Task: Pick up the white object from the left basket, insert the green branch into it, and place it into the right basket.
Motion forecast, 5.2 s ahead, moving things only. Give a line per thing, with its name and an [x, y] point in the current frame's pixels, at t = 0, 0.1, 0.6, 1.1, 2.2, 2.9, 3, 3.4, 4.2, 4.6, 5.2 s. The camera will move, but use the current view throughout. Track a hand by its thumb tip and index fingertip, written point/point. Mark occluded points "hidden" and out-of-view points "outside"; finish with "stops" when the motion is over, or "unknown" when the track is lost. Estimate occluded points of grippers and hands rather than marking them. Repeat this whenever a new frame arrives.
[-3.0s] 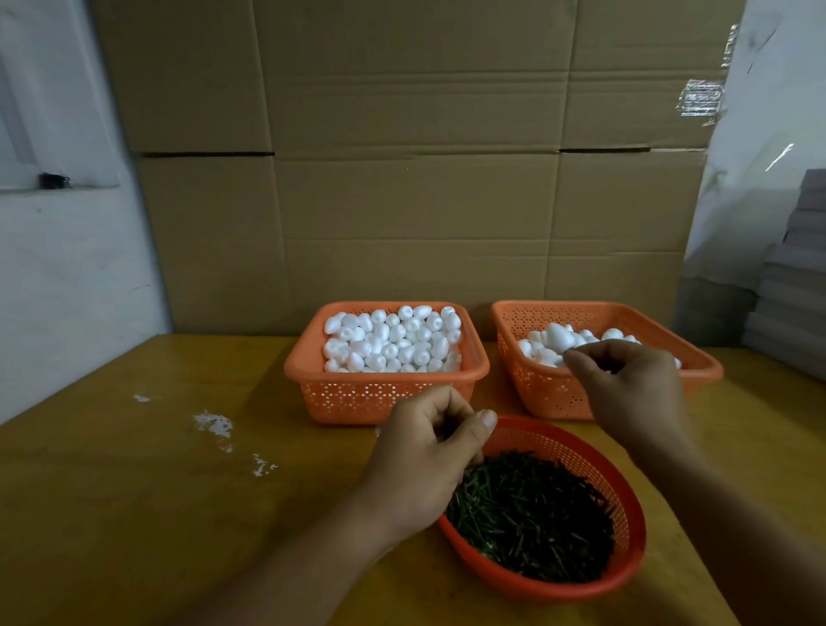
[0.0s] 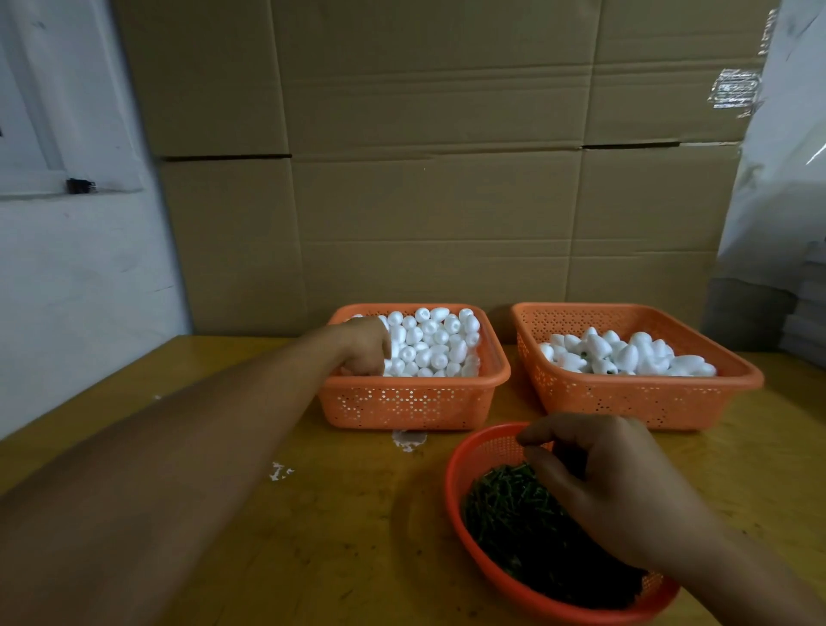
white foam bud: hidden [398, 334] [503, 389] [497, 407] [495, 418] [482, 408] [483, 409] [491, 419] [498, 402] [497, 396] [543, 351]
short green stem: hidden hidden hidden hidden hidden [517, 415] [514, 415] [504, 425] hidden hidden hidden
left hand: [375, 372]/[382, 362] [386, 355]/[399, 345] [504, 387]/[528, 372] [498, 422]/[513, 393] [494, 396]/[511, 409] [483, 380]/[499, 405] [482, 381]/[500, 407] [492, 387]/[508, 421] [513, 407]/[523, 414] [515, 394]/[515, 423] [520, 410]/[519, 403]
right hand: [525, 453]/[513, 449] [523, 458]/[509, 449] [506, 493]/[518, 493] [519, 526]/[508, 515] [528, 441]/[533, 434] [537, 422]/[519, 415] [530, 429]/[516, 429] [518, 441]/[516, 439] [513, 433]/[512, 432] [512, 427]/[514, 440] [554, 367]/[554, 387]

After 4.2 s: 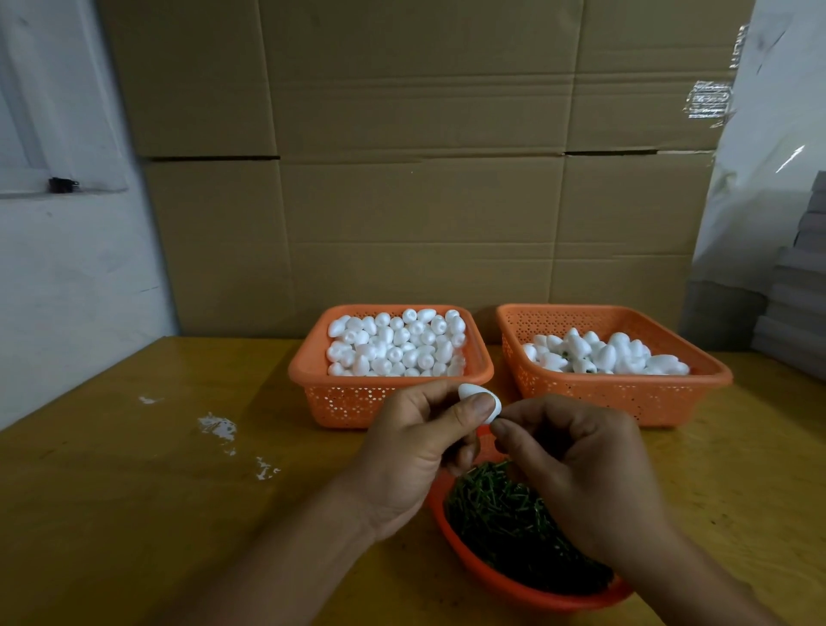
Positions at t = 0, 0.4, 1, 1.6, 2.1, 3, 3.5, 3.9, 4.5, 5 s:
white foam bud: [479, 400] [477, 394] [523, 350] hidden hidden hidden hidden hidden hidden hidden
white foam bud: hidden hidden hidden hidden hidden hidden hidden hidden [413, 315] [465, 372]
left hand: [493, 404]/[502, 411] [494, 391]/[495, 419] [499, 408]/[499, 401] [502, 416]/[468, 461] [447, 386]/[447, 417] [353, 389]/[341, 379] unknown
right hand: [492, 429]/[491, 428] [491, 423]/[492, 436] [533, 366]/[533, 385] [608, 354]/[622, 369] [589, 350]/[571, 345] [521, 428]/[505, 414] [516, 433]/[502, 421] [513, 437]/[500, 426] [506, 454]/[497, 440] [492, 487]/[476, 469]

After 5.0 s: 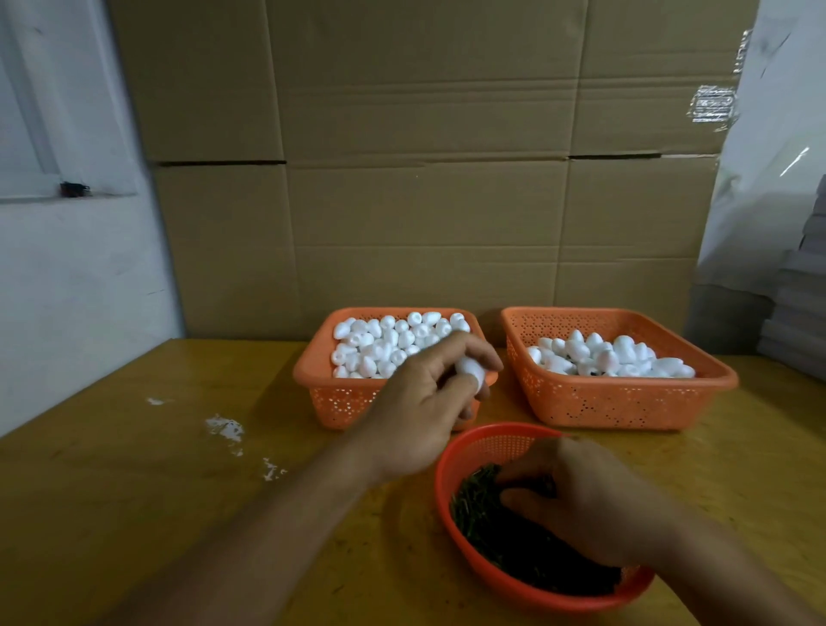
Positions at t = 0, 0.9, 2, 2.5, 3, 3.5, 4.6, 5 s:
white foam bud: [471, 373] [508, 437] [468, 416] [465, 413] [467, 417] [481, 417] [482, 396] [481, 390]
short green stem: hidden hidden [507, 424] [488, 416] [487, 421] hidden hidden hidden
left hand: [477, 375]/[501, 368] [521, 437]/[531, 432] [468, 392]/[482, 408] [467, 382]/[489, 412] [470, 386]/[487, 420] [487, 399]/[497, 420] [500, 401]/[492, 428] [494, 400]/[503, 419]
right hand: [498, 488]/[482, 470] [503, 506]/[508, 516] [517, 415]/[523, 426] [516, 423]/[510, 415] [502, 431]/[495, 423] [492, 440]/[489, 441] [484, 433]/[487, 451] [487, 424]/[476, 434]

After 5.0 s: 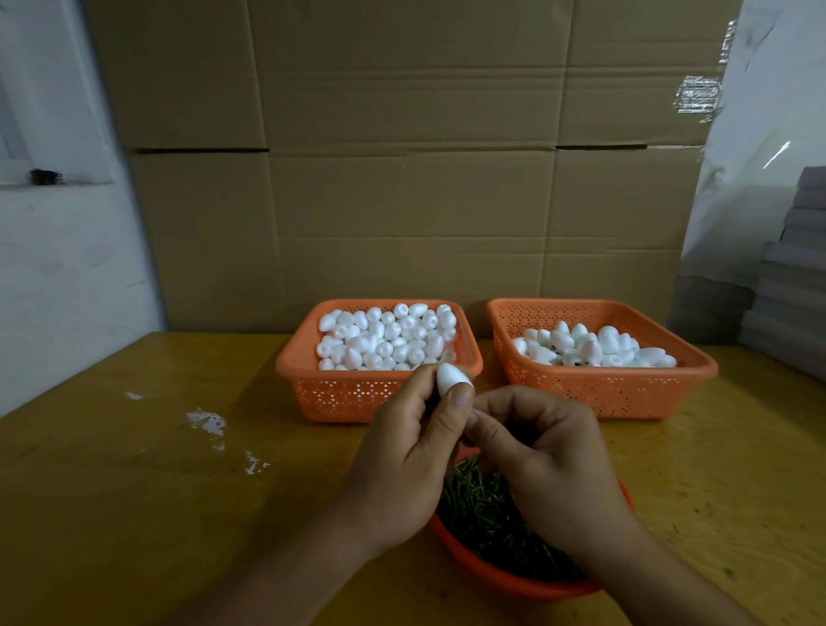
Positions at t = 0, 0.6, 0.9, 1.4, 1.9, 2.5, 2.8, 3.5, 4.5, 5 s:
white foam bud: [452, 379] [569, 309] [585, 311] [577, 330] stops
short green stem: hidden [575, 324] [578, 328] [582, 335] [587, 342] stops
left hand: [473, 391]/[483, 409] [497, 428]/[492, 451] [495, 426]/[492, 452] [498, 428]/[497, 452] [481, 420]/[495, 446] [439, 436]/[486, 434] [411, 395]/[430, 394] [364, 363]/[357, 350] [356, 389]/[349, 377] unknown
right hand: [466, 415]/[455, 425] [572, 322]/[565, 327] [591, 320]/[586, 324] [580, 330]/[604, 350] [618, 334]/[609, 352] [568, 339]/[558, 319] [531, 383]/[519, 366] [489, 450]/[476, 420] [489, 452]/[474, 409] [488, 455]/[473, 412]

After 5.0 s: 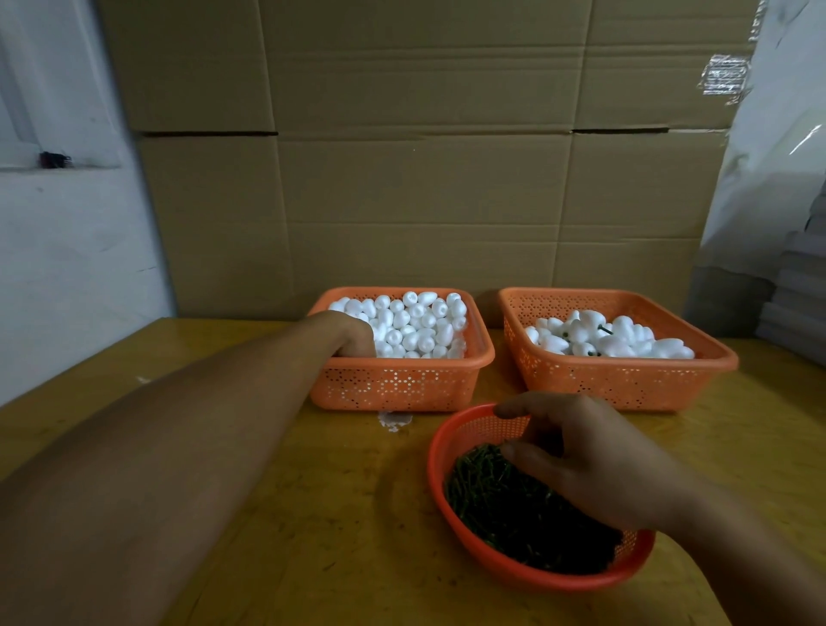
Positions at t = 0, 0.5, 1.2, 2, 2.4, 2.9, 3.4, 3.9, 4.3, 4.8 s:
white foam bud: hidden hidden [423, 312] [505, 424] [487, 400] [476, 395] [468, 391] stops
short green stem: hidden hidden hidden hidden hidden hidden hidden [506, 426] [507, 421] [484, 404]
right hand: [501, 444]/[485, 401] [498, 446]/[484, 403] [496, 452]/[483, 410] [500, 504]/[494, 472] [487, 509]/[488, 487] [495, 495]/[500, 496] [497, 472]/[495, 475] [516, 422]/[531, 451] [503, 416]/[528, 452] [508, 429]/[489, 419]

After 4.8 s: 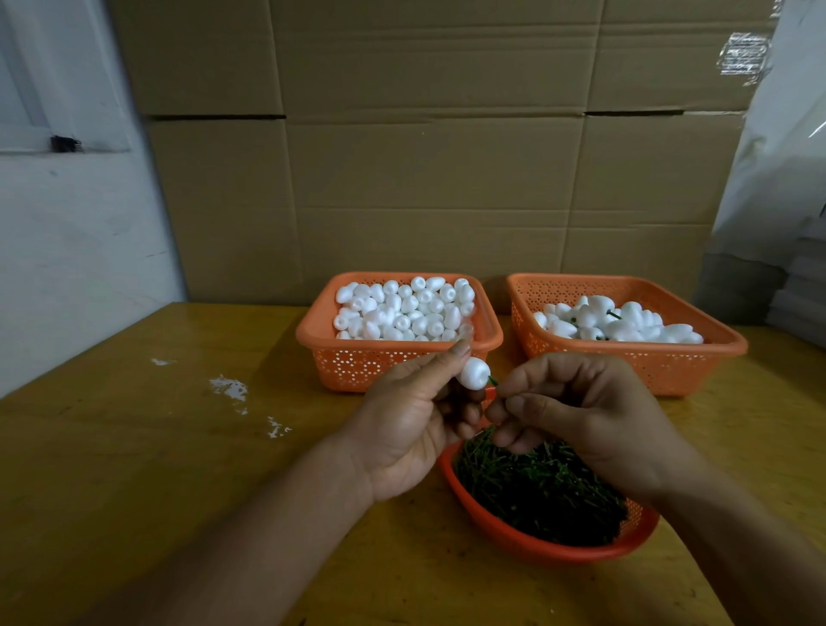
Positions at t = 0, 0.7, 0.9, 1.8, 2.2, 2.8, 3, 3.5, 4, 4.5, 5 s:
white foam bud: [474, 373] [481, 379] [482, 379] [485, 354] [484, 360] [541, 316] [594, 299] [630, 298] hidden hidden hidden
left hand: [476, 349]/[489, 371] [483, 357]/[488, 377] [485, 358]/[490, 371] [499, 358]/[502, 365] [494, 358]/[502, 377] [497, 367]/[498, 344] [508, 385]/[493, 409] [526, 409]/[487, 438] [491, 402]/[515, 412] [416, 352]/[451, 336] [389, 343]/[390, 342]
right hand: [518, 407]/[499, 399] [508, 397]/[522, 391] [513, 402]/[523, 397] [495, 388]/[482, 398] [492, 396]/[483, 410] [540, 342]/[540, 361] [592, 316]/[588, 325] [625, 301]/[643, 328] [643, 302]/[636, 319] [547, 365]/[531, 360] [541, 363]/[527, 365]

